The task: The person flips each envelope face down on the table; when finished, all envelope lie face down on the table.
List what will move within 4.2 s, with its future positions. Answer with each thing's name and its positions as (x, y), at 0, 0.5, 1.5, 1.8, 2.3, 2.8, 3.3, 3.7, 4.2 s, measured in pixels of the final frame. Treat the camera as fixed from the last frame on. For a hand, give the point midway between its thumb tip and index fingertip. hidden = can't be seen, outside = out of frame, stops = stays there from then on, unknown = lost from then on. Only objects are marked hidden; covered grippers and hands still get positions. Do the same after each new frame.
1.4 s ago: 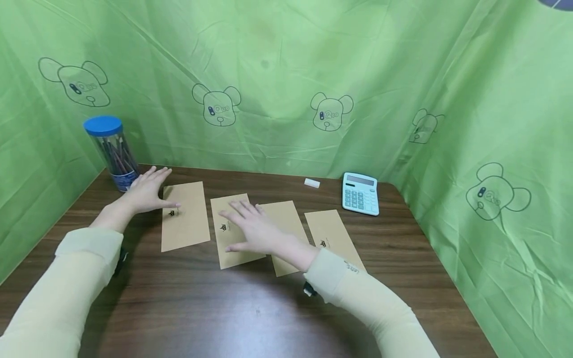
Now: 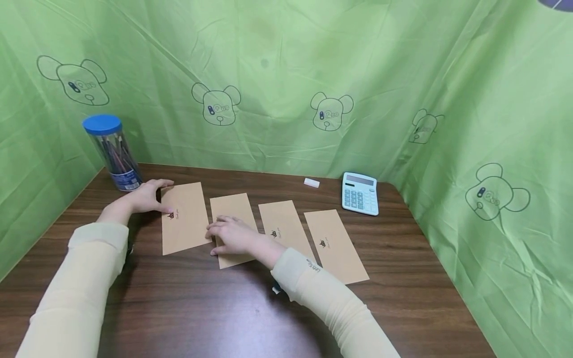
left hand: (169, 196) (159, 190) (168, 175) (173, 181) (188, 198) (190, 201) (202, 195) (213, 204) (216, 209)
right hand: (204, 247) (202, 248) (194, 225) (197, 231) (193, 242) (196, 244) (217, 242) (242, 246) (247, 250)

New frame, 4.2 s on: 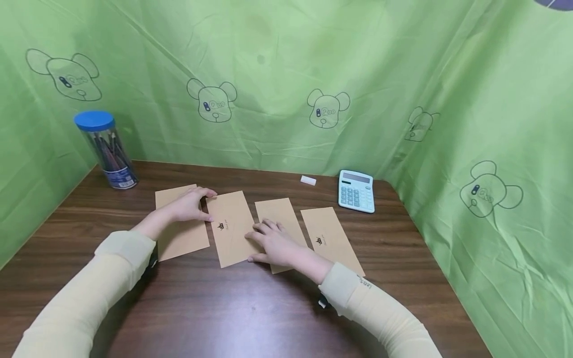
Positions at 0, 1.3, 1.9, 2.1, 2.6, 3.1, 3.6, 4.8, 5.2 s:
left hand: (212, 208) (210, 191) (217, 180) (217, 177) (226, 196) (228, 205) (230, 206) (265, 215) (266, 217)
right hand: (244, 249) (239, 246) (241, 238) (245, 234) (248, 246) (244, 246) (246, 245) (297, 252) (300, 255)

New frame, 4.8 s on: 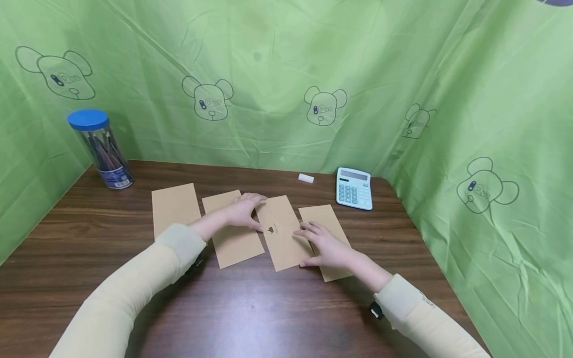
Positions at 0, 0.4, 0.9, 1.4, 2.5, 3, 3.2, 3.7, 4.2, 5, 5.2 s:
brown paper envelope: (283, 232) (283, 232) (283, 232) (283, 232) (283, 220) (286, 219) (286, 224) (286, 232) (285, 234) stops
left hand: (263, 213) (264, 215) (264, 213) (263, 213) (269, 187) (271, 188) (273, 197) (274, 211) (275, 215) (290, 214) (297, 216)
right hand: (296, 250) (299, 253) (298, 253) (298, 253) (290, 244) (297, 240) (298, 243) (300, 253) (301, 255) (318, 252) (327, 255)

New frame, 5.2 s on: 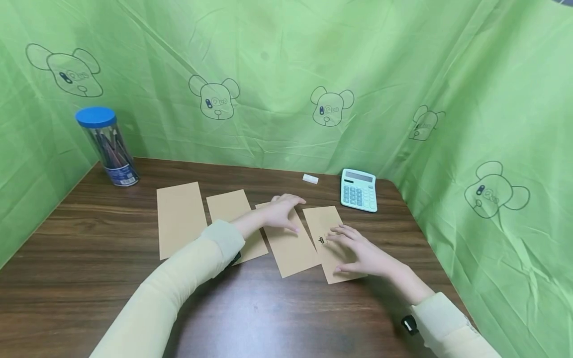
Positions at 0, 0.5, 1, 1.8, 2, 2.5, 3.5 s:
brown paper envelope: (334, 244) (334, 244) (335, 242) (338, 238) (337, 237) (340, 229) (341, 238)
left hand: (302, 217) (309, 224) (308, 217) (311, 206) (313, 200) (318, 190) (321, 218)
right hand: (331, 257) (343, 267) (342, 266) (341, 263) (344, 258) (352, 252) (357, 255)

